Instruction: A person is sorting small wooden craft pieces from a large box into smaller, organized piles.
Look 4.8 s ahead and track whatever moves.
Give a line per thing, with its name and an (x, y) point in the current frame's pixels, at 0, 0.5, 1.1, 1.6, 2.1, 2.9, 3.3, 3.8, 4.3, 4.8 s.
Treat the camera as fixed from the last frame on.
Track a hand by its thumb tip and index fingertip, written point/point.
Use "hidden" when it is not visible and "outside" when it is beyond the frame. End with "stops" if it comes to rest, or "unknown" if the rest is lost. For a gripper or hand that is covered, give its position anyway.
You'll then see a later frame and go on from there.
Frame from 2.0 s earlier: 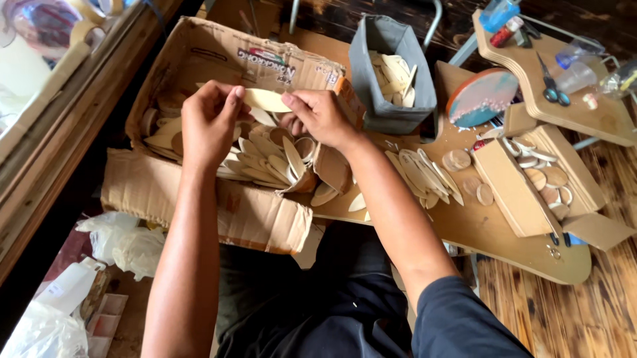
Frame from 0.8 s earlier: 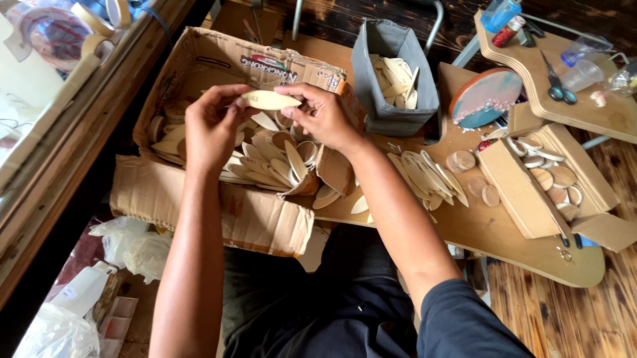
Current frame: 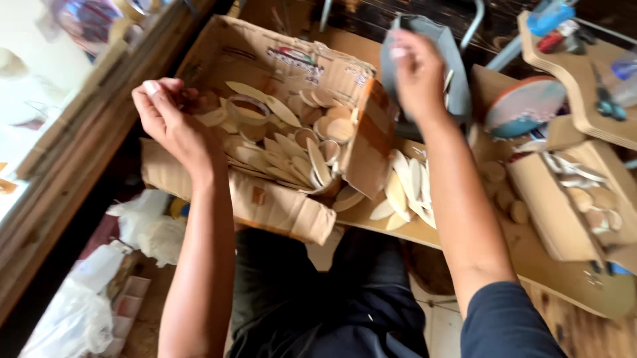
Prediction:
surfboard-shaped wooden piece: (211, 117) (202, 121) (308, 104) (305, 106) (310, 107) (294, 109) (297, 102) (302, 115) (301, 113) (301, 106)
left hand: (147, 86)/(172, 92) (142, 86)/(156, 79) (290, 99)/(293, 97) (274, 95)/(276, 88) (293, 114)/(291, 102) (275, 92)/(276, 85) (273, 89)/(274, 79) (287, 101)/(289, 92) (286, 101)/(287, 99) (272, 93)/(280, 90)
right hand: (394, 52)/(389, 37) (230, 110)/(234, 115) (324, 91)/(316, 98) (325, 103)/(322, 98) (326, 100)/(322, 93) (310, 116)/(308, 120) (320, 102)/(320, 108) (315, 112)/(308, 105) (314, 110)/(314, 113) (322, 105)/(319, 100)

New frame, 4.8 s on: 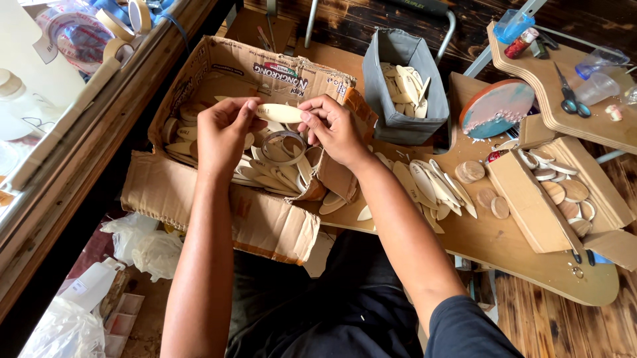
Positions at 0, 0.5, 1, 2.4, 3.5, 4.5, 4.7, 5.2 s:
surfboard-shaped wooden piece: hidden hidden hidden (264, 119) (258, 101) (263, 103) (263, 103) (264, 96)
left hand: (254, 103)/(262, 101) (257, 108)/(260, 96) (259, 104)/(263, 109) (189, 92)/(209, 107) (252, 105)/(236, 80) (253, 112)/(244, 83) (254, 112)/(243, 82) (242, 106)/(242, 89)
right hand: (303, 113)/(300, 110) (303, 117)/(303, 105) (307, 112)/(302, 116) (272, 122)/(274, 119) (264, 114)/(253, 91) (267, 115)/(257, 94) (267, 115)/(258, 94) (276, 104)/(269, 92)

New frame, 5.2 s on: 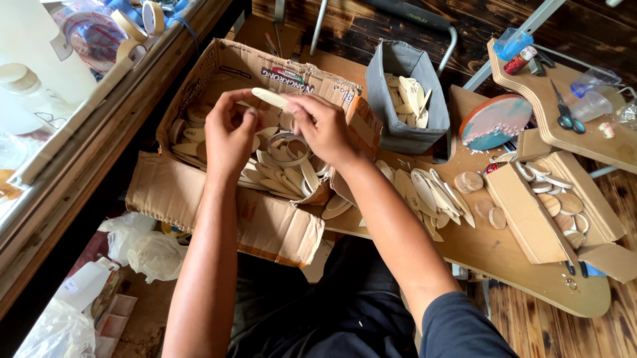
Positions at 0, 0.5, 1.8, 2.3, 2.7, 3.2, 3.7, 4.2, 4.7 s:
surfboard-shaped wooden piece: (276, 99) (279, 100) (344, 79) (412, 90) hidden hidden hidden hidden hidden
surfboard-shaped wooden piece: (241, 108) (241, 108) (241, 108) (241, 108) (241, 108) (269, 88) (337, 170) (342, 191) (343, 192)
left hand: (254, 109)/(254, 92) (254, 100)/(261, 93) (231, 102)/(246, 135) unknown
right hand: (288, 108)/(281, 96) (291, 106)/(286, 92) (368, 89)/(355, 91) (411, 83)/(416, 66) (255, 115)/(251, 114) (263, 110)/(265, 111) (348, 170)/(346, 173) (375, 184)/(361, 190) (368, 191)/(355, 190)

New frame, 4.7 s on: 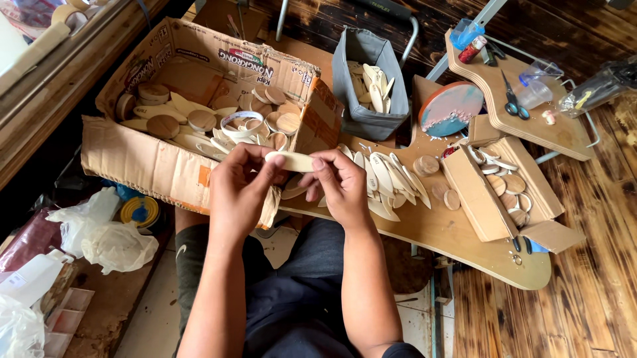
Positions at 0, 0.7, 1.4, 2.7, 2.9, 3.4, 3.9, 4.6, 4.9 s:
surfboard-shaped wooden piece: (295, 161) (272, 167) hidden hidden hidden hidden hidden hidden hidden
left hand: (279, 156)/(279, 155) (250, 149)/(259, 156) (238, 154)/(232, 167) (246, 80)/(248, 66) (228, 79)/(238, 67) (243, 87)/(246, 77) (267, 104)/(244, 67) (256, 98)/(248, 65) (252, 92)/(250, 63)
right hand: (319, 160)/(308, 160) (300, 175)/(296, 175) (240, 76)/(227, 66) (252, 93)/(251, 62) (253, 88)/(250, 61) (261, 82)/(250, 64) (268, 83)/(258, 62) (262, 89)/(258, 79) (261, 89)/(260, 77)

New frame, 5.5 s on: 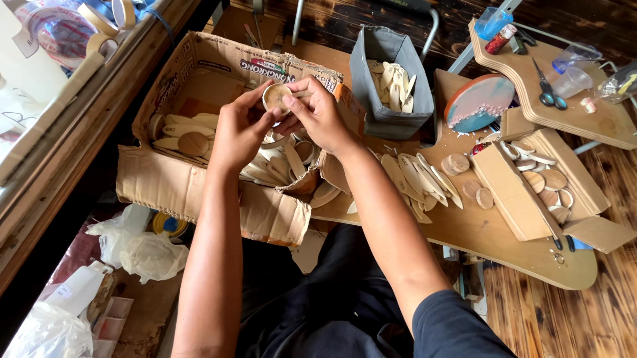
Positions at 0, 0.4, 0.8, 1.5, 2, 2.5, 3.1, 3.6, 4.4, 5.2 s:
round wooden disc: (278, 98) (277, 103) (275, 107) (274, 112) (280, 115) (283, 110) (271, 104) (273, 110) (272, 106) (278, 100)
left hand: (279, 107)/(273, 81) (279, 110)/(274, 81) (272, 95)/(279, 110) (277, 96)/(276, 104) (277, 102)/(281, 103) (278, 105)/(280, 91) (265, 92)/(269, 94) (275, 103)/(271, 96) (280, 104)/(274, 99) (274, 102)/(270, 91)
right hand: (289, 95)/(286, 88) (289, 95)/(284, 91) (281, 106)/(279, 94) (282, 103)/(275, 104) (288, 95)/(285, 103) (291, 94)/(285, 102) (281, 104)/(278, 107) (282, 105)/(280, 96) (283, 107)/(280, 100) (286, 101)/(284, 93)

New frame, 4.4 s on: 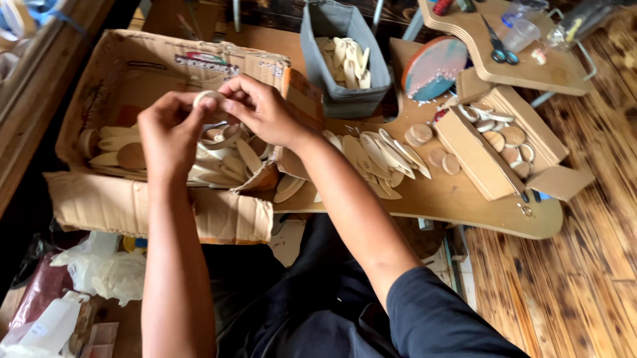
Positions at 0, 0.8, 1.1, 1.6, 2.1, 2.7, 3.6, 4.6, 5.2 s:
round wooden disc: (208, 102) (213, 96) (204, 92) (222, 110) (471, 102) hidden hidden hidden hidden
left hand: (215, 100)/(209, 95) (208, 98)/(202, 86) (202, 97)/(195, 87) (204, 107)/(208, 93) (201, 103)/(202, 98) (141, 83)/(154, 108) (164, 107)/(159, 91) (180, 119)/(171, 106) (179, 119)/(169, 103)
right hand: (221, 102)/(217, 95) (222, 95)/(220, 87) (211, 112)/(210, 69) (223, 132)/(223, 94) (441, 113)/(448, 96) (331, 110)/(316, 104) (194, 118)/(186, 101) (190, 113)/(185, 101) (195, 110)/(189, 95)

